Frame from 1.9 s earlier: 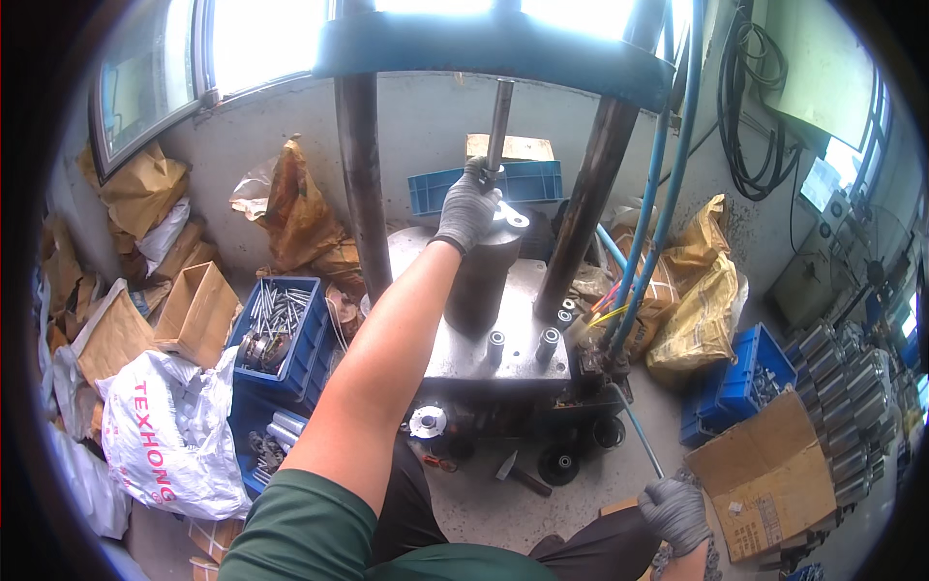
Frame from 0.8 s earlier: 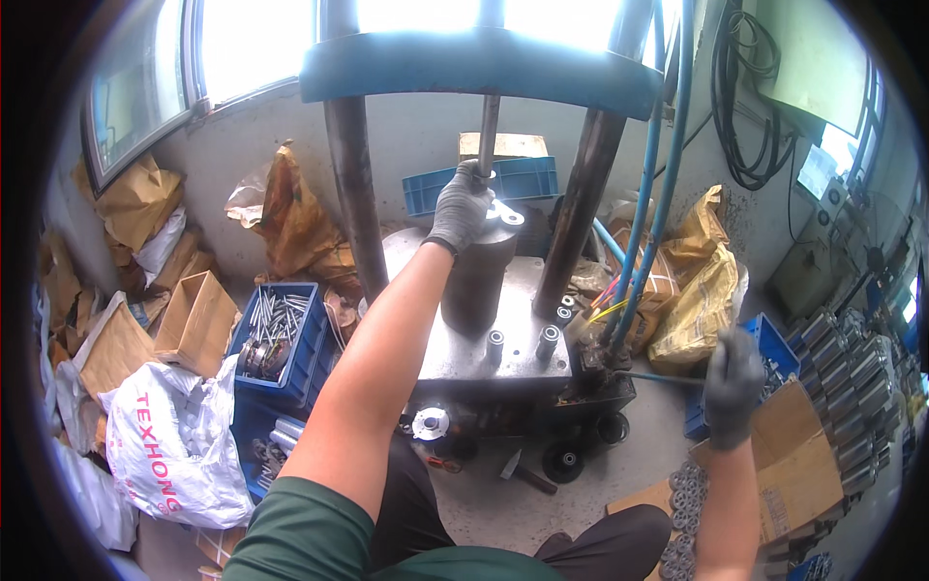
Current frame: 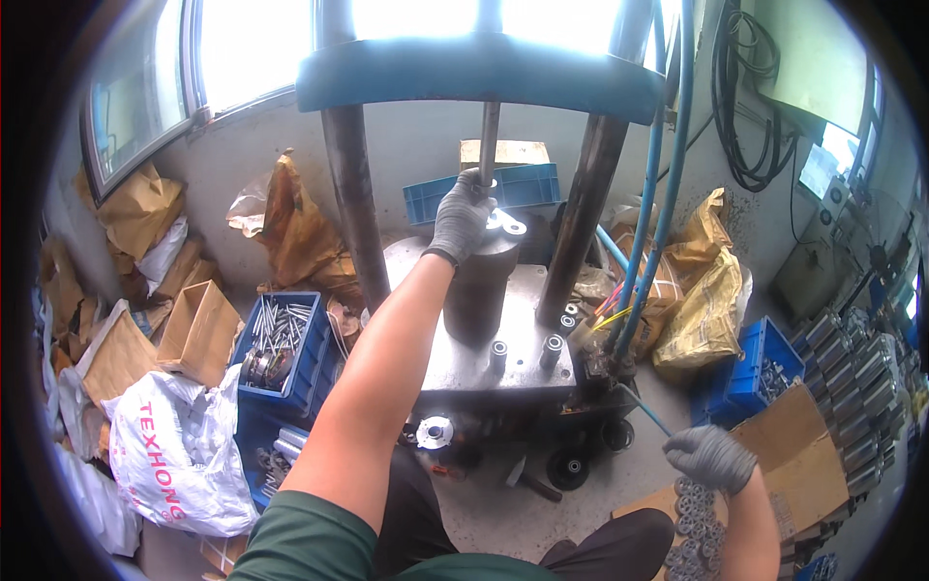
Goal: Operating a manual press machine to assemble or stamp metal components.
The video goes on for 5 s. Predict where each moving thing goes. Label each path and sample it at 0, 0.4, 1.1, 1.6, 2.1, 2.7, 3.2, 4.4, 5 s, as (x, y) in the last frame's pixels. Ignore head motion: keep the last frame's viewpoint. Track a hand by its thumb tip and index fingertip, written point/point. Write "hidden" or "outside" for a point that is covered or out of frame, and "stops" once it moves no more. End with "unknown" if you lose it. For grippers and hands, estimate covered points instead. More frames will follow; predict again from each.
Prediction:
press lever with ball knob: (653, 415) (656, 436) (657, 442) (656, 431) (656, 429) (658, 420) (672, 356) (673, 351) (664, 409)
long steel sleeve tube: (489, 142) (495, 144) (494, 149) (494, 153) (493, 154) (496, 155) (490, 153) (491, 165) (491, 165)
left hand: (496, 202)/(494, 178) (507, 196)/(498, 180) (489, 187)/(495, 180) (487, 189)/(493, 182) (486, 190)/(494, 184) (488, 191)/(497, 185) (483, 191)/(490, 186) (500, 352)/(502, 343) (504, 357)/(505, 353)
right hand: (674, 459)/(669, 450) (666, 506)/(666, 498) (668, 511)/(668, 507) (672, 497)/(669, 490) (673, 497)/(669, 486) (695, 458)/(688, 449) (712, 282)/(715, 278) (710, 279)/(714, 276) (701, 405)/(706, 401)

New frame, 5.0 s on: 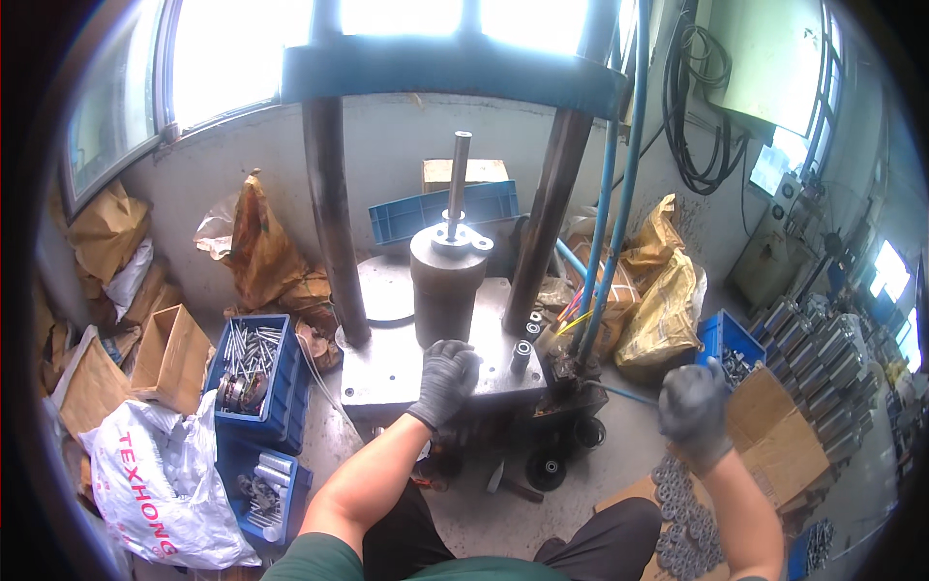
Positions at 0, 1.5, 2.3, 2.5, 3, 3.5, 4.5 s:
press lever with ball knob: (633, 397) (653, 408) stops
long steel sleeve tube: (457, 183) (457, 183) (457, 183) (457, 183) (460, 183) (444, 188) (399, 168)
gear and shaft assembly: (451, 240) (451, 240) (451, 240) (451, 240) (463, 237) (459, 236) (453, 211)
small metal bushing: hidden (529, 409) (551, 415) (553, 396) (491, 244) (475, 244) (470, 242)
left hand: (477, 365)/(478, 361) (516, 451)/(514, 433) (512, 422)/(512, 403) (445, 259)/(443, 242) (471, 224)/(459, 215) (458, 221)/(451, 203) (451, 195)/(440, 185)
right hand: (668, 389)/(671, 385) (535, 417)/(533, 402) (549, 418)/(550, 407) (554, 402)/(556, 390) (493, 251)/(497, 240) (476, 246)/(479, 237) (466, 247)/(476, 229)

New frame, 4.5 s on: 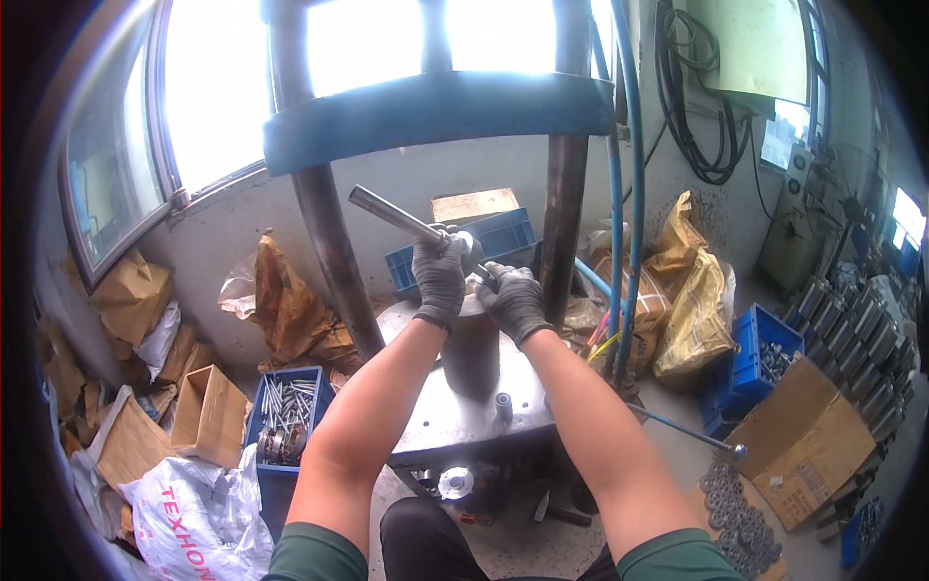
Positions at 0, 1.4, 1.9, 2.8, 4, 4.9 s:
press lever with ball knob: (684, 428) (665, 383) (663, 370) (660, 424) (665, 440) (667, 440)
long steel sleeve tube: (402, 219) (428, 188) (474, 168) stops
gear and shaft assembly: (464, 253) (472, 243) (491, 237) stops
left hand: (459, 239)/(446, 229) (471, 228)/(461, 219) (487, 218)/(482, 212) stops
right hand: (482, 288)/(490, 267) (705, 322)/(701, 313) (687, 291)/(688, 284) (692, 451)/(687, 443) (693, 499)/(686, 492) (693, 493)/(684, 487)

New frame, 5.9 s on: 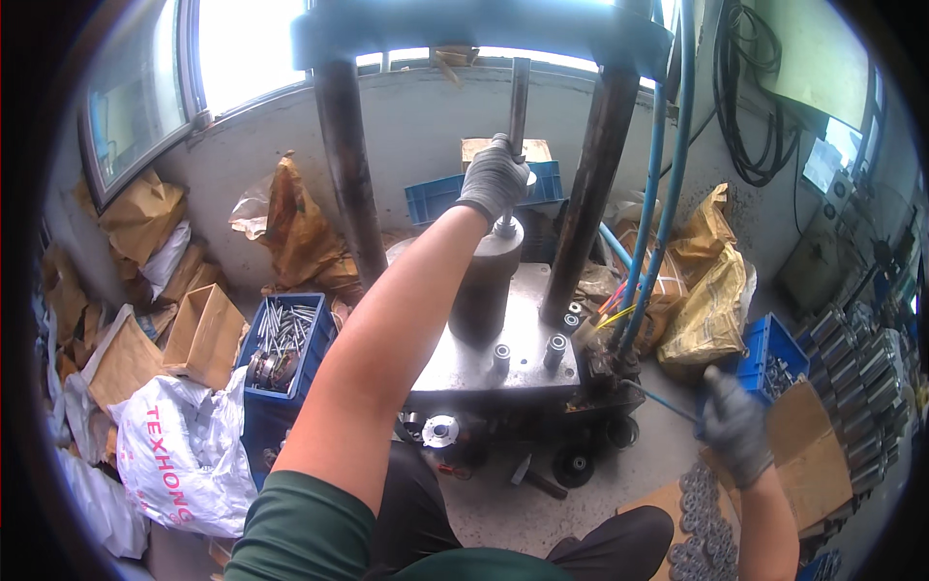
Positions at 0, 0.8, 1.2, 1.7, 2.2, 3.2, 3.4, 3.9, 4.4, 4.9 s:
press lever with ball knob: (671, 407) (657, 425) (660, 428) (658, 428) (660, 430) (676, 347) (673, 354) (658, 383) (666, 408) (674, 418)
long steel sleeve tube: (518, 110) (518, 109) (520, 108) (516, 108) (520, 107) (510, 113) (458, 184) (449, 354) stops
gear and shaft assembly: (520, 180) (520, 178) (522, 179) (517, 180) (523, 181) (515, 182) (502, 218) (461, 395) (467, 408) (524, 498)
left hand: (521, 162)/(516, 155) (517, 159)/(515, 155) (520, 161)/(515, 153) (521, 161)/(514, 154) (523, 162)/(517, 155) (511, 163)/(506, 158) (518, 209)/(517, 193) (455, 355)/(476, 363) (463, 376)/(481, 384) (529, 479)/(536, 459)
right hand: (714, 402)/(712, 374) (674, 491)/(669, 482) (675, 491)/(668, 483) (677, 490)/(670, 482) (677, 496)/(672, 487) (712, 262)/(713, 258) (715, 271)/(716, 268) (699, 348)/(703, 345) (684, 418)/(695, 403) (551, 476)/(526, 472)

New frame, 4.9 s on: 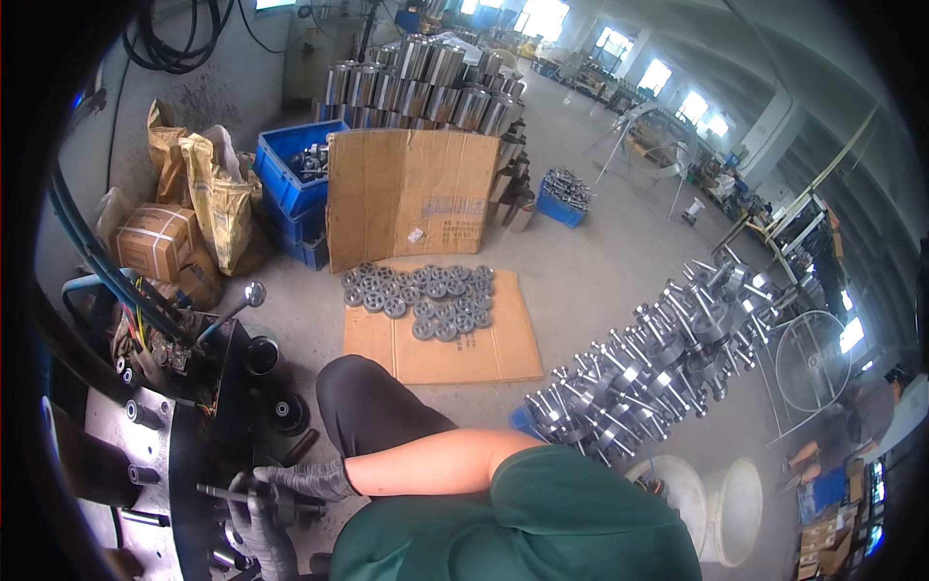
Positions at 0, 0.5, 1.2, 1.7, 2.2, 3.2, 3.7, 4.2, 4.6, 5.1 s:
gear and shaft assembly: (279, 503) (361, 396) (758, 289) (751, 287) hidden hidden hidden hidden hidden hidden
thin steel shaft: hidden hidden hidden hidden hidden outside outside outside hidden (169, 463)
small metal bushing: hidden hidden hidden hidden hidden hidden hidden hidden (122, 386) (140, 386)
left hand: (249, 501)/(240, 477) (256, 460)/(246, 434) (269, 454)/(261, 428) (259, 459)/(251, 434) outside outside outside outside unknown
right hand: (256, 471)/(257, 487) (362, 376)/(353, 380) (750, 275)/(762, 272) (609, 279)/(619, 245) (285, 363)/(255, 376) (301, 350)/(302, 352) (307, 341)/(308, 344) (274, 396)/(270, 393) (149, 411)/(130, 397) (150, 393)/(144, 385)

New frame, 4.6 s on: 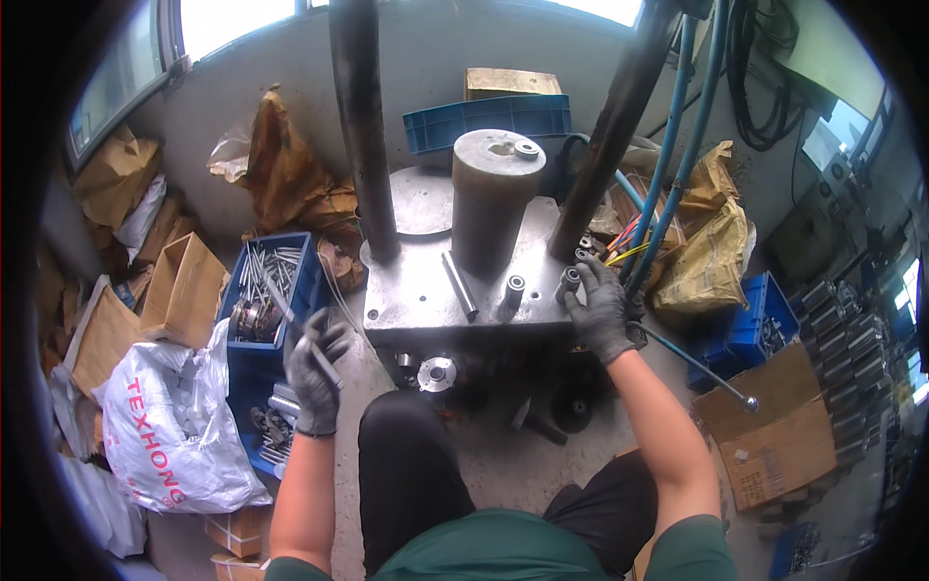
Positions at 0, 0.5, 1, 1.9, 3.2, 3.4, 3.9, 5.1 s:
thin steel shaft: (308, 341) (555, 334) (582, 362) (679, 474) (675, 499) (678, 505) (668, 513) (631, 492)
small metal bushing: (582, 257) (594, 282) (609, 332) hidden hidden hidden hidden hidden
left hand: (304, 341)/(317, 327) (533, 373)/(539, 368) (551, 390)/(549, 377) (538, 432)/(543, 413) (482, 448)/(483, 434) (486, 448)/(486, 434) (485, 450)/(483, 436) (476, 453)/(471, 438)
right hand: (572, 293)/(577, 269) (594, 295)/(596, 285) (616, 341)/(613, 324) (689, 458)/(683, 465) (681, 492)/(679, 493) (683, 495)/(681, 500) (674, 516)/(673, 514) (629, 498)/(637, 497)

